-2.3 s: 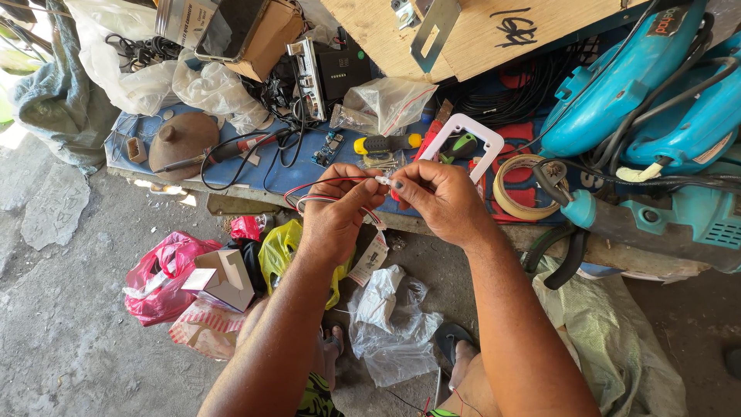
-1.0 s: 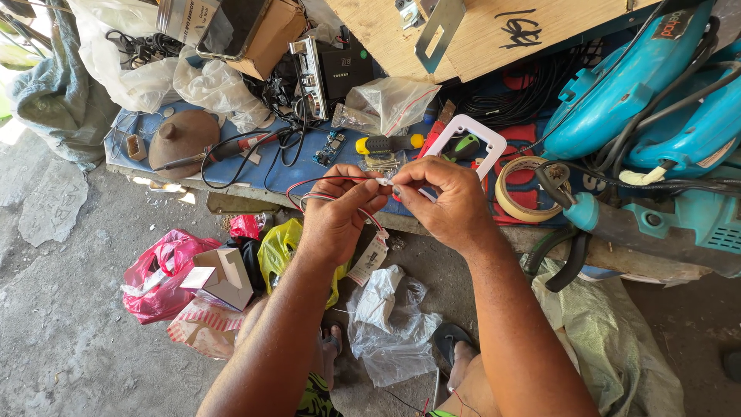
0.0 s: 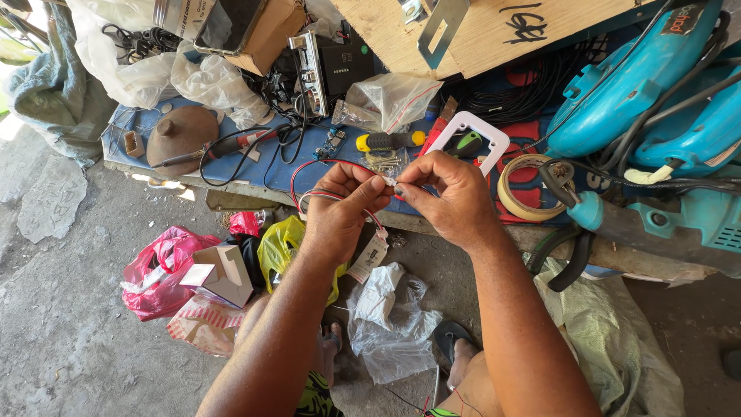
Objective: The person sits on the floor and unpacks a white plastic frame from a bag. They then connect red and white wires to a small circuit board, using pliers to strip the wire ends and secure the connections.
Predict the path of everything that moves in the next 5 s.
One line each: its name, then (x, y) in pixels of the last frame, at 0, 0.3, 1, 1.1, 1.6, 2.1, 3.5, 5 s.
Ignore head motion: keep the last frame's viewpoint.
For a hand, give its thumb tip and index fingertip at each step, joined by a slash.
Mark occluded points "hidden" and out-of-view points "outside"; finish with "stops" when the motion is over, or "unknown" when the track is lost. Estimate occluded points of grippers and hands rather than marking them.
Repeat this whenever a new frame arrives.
red, black and white wire harness with white connectors: (355, 167) (357, 163) (355, 158) (355, 158) (353, 169) (350, 168) (317, 185) (356, 222)
left hand: (376, 180)/(369, 179) (380, 183)/(374, 182) (381, 189)/(371, 186) (382, 191)/(372, 188) (374, 191)/(363, 185) (371, 188)/(357, 179) (343, 193)/(343, 185) (383, 223)/(385, 213)
right hand: (399, 188)/(405, 181) (401, 191)/(406, 183) (400, 198)/(404, 190) (400, 200)/(404, 192) (399, 196)/(403, 185) (394, 192)/(400, 185) (463, 256)/(464, 249) (416, 227)/(413, 230)

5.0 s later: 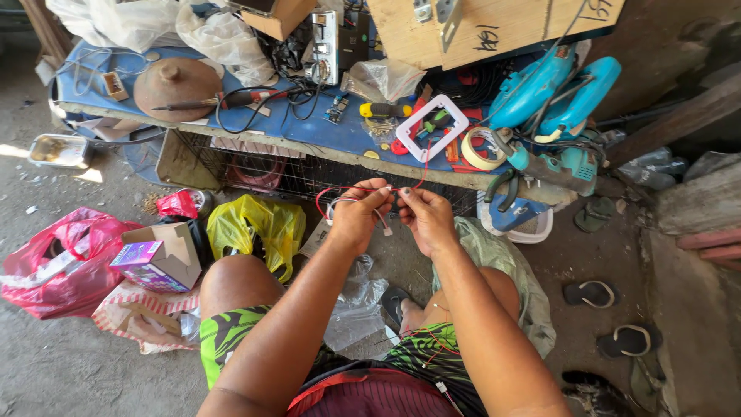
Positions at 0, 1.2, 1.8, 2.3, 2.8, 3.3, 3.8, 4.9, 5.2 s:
dark green-handled pliers: (506, 184) (506, 184) (502, 210) (500, 230) (423, 226) (419, 222) (413, 213) stops
left hand: (382, 190)/(381, 183) (389, 196)/(385, 193) (387, 200)/(390, 194) (388, 198)/(389, 196) (379, 186)/(379, 182) (377, 186)/(377, 183) (381, 191)/(379, 186) (389, 197)/(383, 190) (392, 199)/(386, 192)
right hand: (406, 192)/(402, 196) (486, 190)/(503, 201) (480, 191)/(504, 204) (491, 226)/(485, 233) (419, 244)/(413, 241) (415, 237)/(409, 235) (410, 228)/(404, 225) (408, 227)/(402, 227) (405, 225)/(401, 227)

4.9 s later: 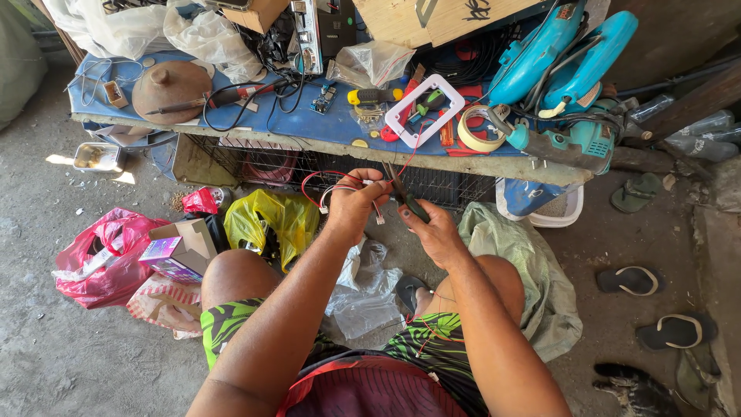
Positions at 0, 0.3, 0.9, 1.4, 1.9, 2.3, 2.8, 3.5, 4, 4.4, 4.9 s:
red, black and white wire harness with white connectors: (346, 176) (347, 177) (348, 177) (348, 185) (318, 210) (328, 217) (368, 246) (354, 215) (350, 225) (362, 223) (382, 211)
dark green-handled pliers: (402, 193) (400, 193) (401, 195) (406, 197) (427, 201) (426, 204) (424, 210) (422, 231) (447, 214) (412, 222) (409, 214)
left hand: (383, 182)/(377, 175) (386, 184)/(381, 178) (377, 178)/(379, 179) (363, 196)/(375, 192) (290, 231)/(300, 228) (305, 230)/(315, 226) (357, 250)/(361, 243) (346, 225)/(352, 222) (343, 236)/(348, 233) (353, 241)/(358, 237) (382, 213)/(383, 217)
right hand: (404, 212)/(400, 212) (401, 210)/(399, 213) (394, 210)/(394, 208) (399, 210)/(399, 205) (420, 211)/(415, 202) (421, 215)/(413, 205) (423, 220)/(421, 210) (414, 242)/(427, 230) (440, 212)/(444, 209) (411, 201)/(409, 199) (403, 200)/(402, 199)

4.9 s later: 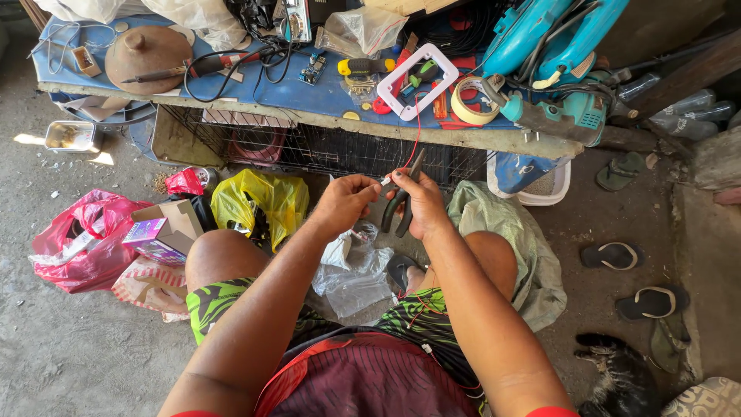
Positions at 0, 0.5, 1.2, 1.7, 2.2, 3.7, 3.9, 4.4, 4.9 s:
red, black and white wire harness with white connectors: (377, 185) (383, 181) (381, 178) (385, 175) (377, 181) (376, 199) (377, 199) (389, 204) (391, 212)
dark green-handled pliers: (405, 189) (407, 187) (404, 185) (407, 183) (408, 185) (498, 251) (497, 250) (507, 251) (501, 250)
left hand: (378, 187)/(379, 192) (380, 182)/(381, 188) (377, 179)/(379, 185) (381, 179)/(384, 181) (374, 190)/(372, 192) (371, 204)/(374, 198) (373, 204)/(376, 201) (388, 207)/(389, 208) (385, 218)/(389, 214)
right hand: (399, 174)/(398, 174) (397, 176)/(399, 174) (395, 172)/(392, 173) (397, 170)/(394, 171) (400, 170)/(399, 170) (503, 242)/(499, 227) (506, 241)/(501, 227) (518, 246)/(515, 227) (512, 241)/(503, 228)

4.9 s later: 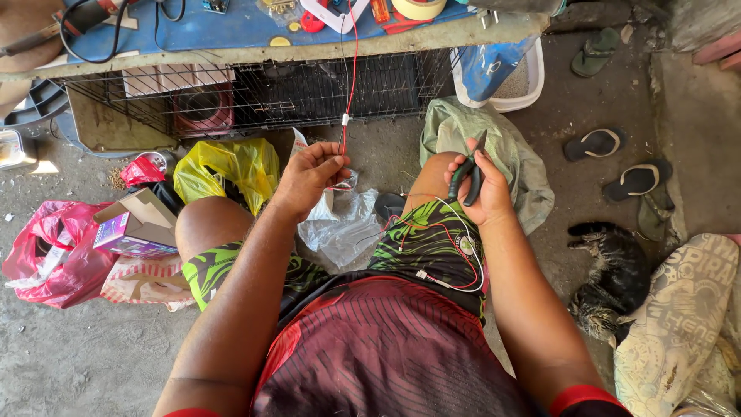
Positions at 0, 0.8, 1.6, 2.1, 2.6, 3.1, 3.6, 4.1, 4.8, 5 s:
red, black and white wire harness with white connectors: (344, 151) (310, 142) (307, 142) (281, 113) (297, 119) (291, 120) (305, 136) (308, 138) (307, 134) (305, 121)
dark green-handled pliers: (471, 166) (468, 167) (468, 163) (467, 163) (466, 163) (467, 162) (466, 163) (464, 164) (460, 166) (447, 166)
left hand: (339, 158)/(343, 153) (306, 151)/(311, 142) (302, 149)/(304, 145) (280, 125)/(277, 121) (298, 130)/(286, 132) (295, 130)/(284, 133) (304, 147)/(307, 145) (311, 154)/(313, 152) (301, 137)/(306, 128) (305, 117)/(309, 109)
right hand: (480, 153)/(470, 142) (473, 156)/(467, 145) (473, 152)/(465, 143) (473, 152)/(465, 140) (471, 149)/(465, 137) (471, 151)/(467, 140) (470, 151)/(465, 141) (470, 151)/(464, 143) (462, 157)/(457, 148) (444, 159)/(440, 147)

